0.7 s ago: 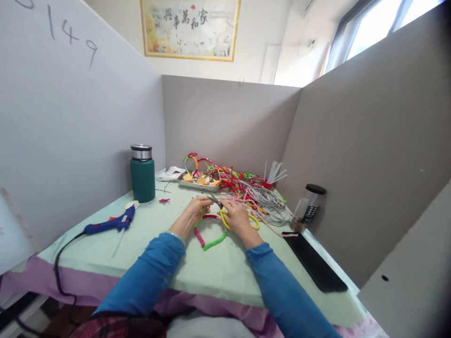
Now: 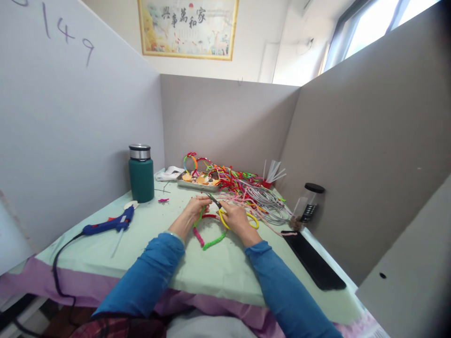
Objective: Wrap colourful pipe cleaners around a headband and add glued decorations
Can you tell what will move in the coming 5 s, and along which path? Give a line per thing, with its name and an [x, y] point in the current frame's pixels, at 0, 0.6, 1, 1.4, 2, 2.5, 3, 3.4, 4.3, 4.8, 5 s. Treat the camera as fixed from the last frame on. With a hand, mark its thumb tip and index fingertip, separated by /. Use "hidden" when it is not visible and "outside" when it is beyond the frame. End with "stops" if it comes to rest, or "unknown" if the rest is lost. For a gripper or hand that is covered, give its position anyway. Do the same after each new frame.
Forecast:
yellow-handled scissors: [227, 213] [227, 212] [227, 212] [226, 213] [227, 213] [227, 212] [243, 212] [250, 215] stops
small green craft piece: [211, 199] [212, 199] [212, 199] [212, 200] [211, 199] [213, 201] [214, 201] [215, 202] [219, 207] stops
left hand: [213, 203]/[211, 200] [213, 204]/[212, 204] [213, 204]/[212, 203] [214, 205]/[212, 204] [214, 204]/[212, 204] [216, 207]/[214, 205] [214, 199]/[210, 201] [215, 203]/[215, 206] [217, 209]/[218, 212] [218, 209]/[218, 212] [221, 207]/[218, 211]
right hand: [223, 213]/[219, 204] [220, 212]/[219, 202] [220, 212]/[220, 201] [220, 211]/[219, 201] [218, 211]/[220, 204] [218, 210]/[219, 203] [245, 210]/[244, 203] [260, 212]/[257, 208] [223, 209]/[221, 211] [224, 209]/[222, 210] [222, 206]/[221, 207]

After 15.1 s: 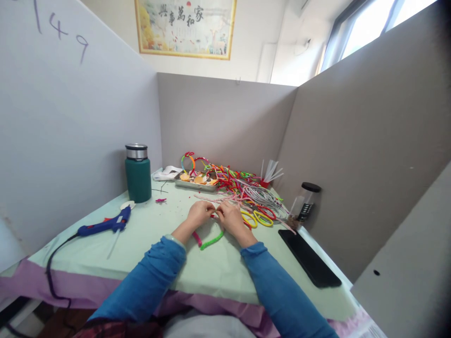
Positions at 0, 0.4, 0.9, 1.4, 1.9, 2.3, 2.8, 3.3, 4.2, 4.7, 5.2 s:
right hand: [218, 212]/[218, 213] [219, 210]/[218, 212] [221, 204]/[220, 207] [222, 201]/[220, 205] [220, 211]/[218, 212] [220, 206]/[220, 209] [218, 207]/[215, 207] [218, 210]/[218, 211] [220, 205]/[219, 208] [219, 203]/[219, 207] [219, 210]/[217, 211]

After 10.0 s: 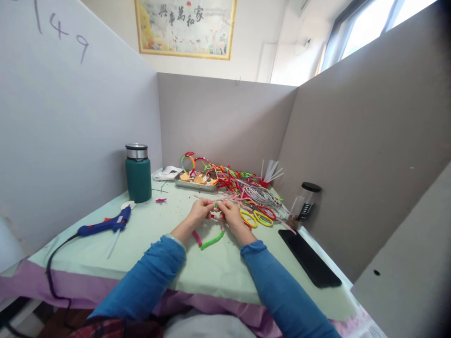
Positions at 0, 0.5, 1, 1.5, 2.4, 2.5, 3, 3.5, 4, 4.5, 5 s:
left hand: [217, 204]/[214, 209] [218, 205]/[214, 210] [217, 205]/[214, 208] [216, 206]/[214, 210] [132, 213]/[136, 213] [104, 222]/[106, 220] [95, 231]/[100, 230] [163, 211]/[166, 209] [215, 207]/[214, 208] stops

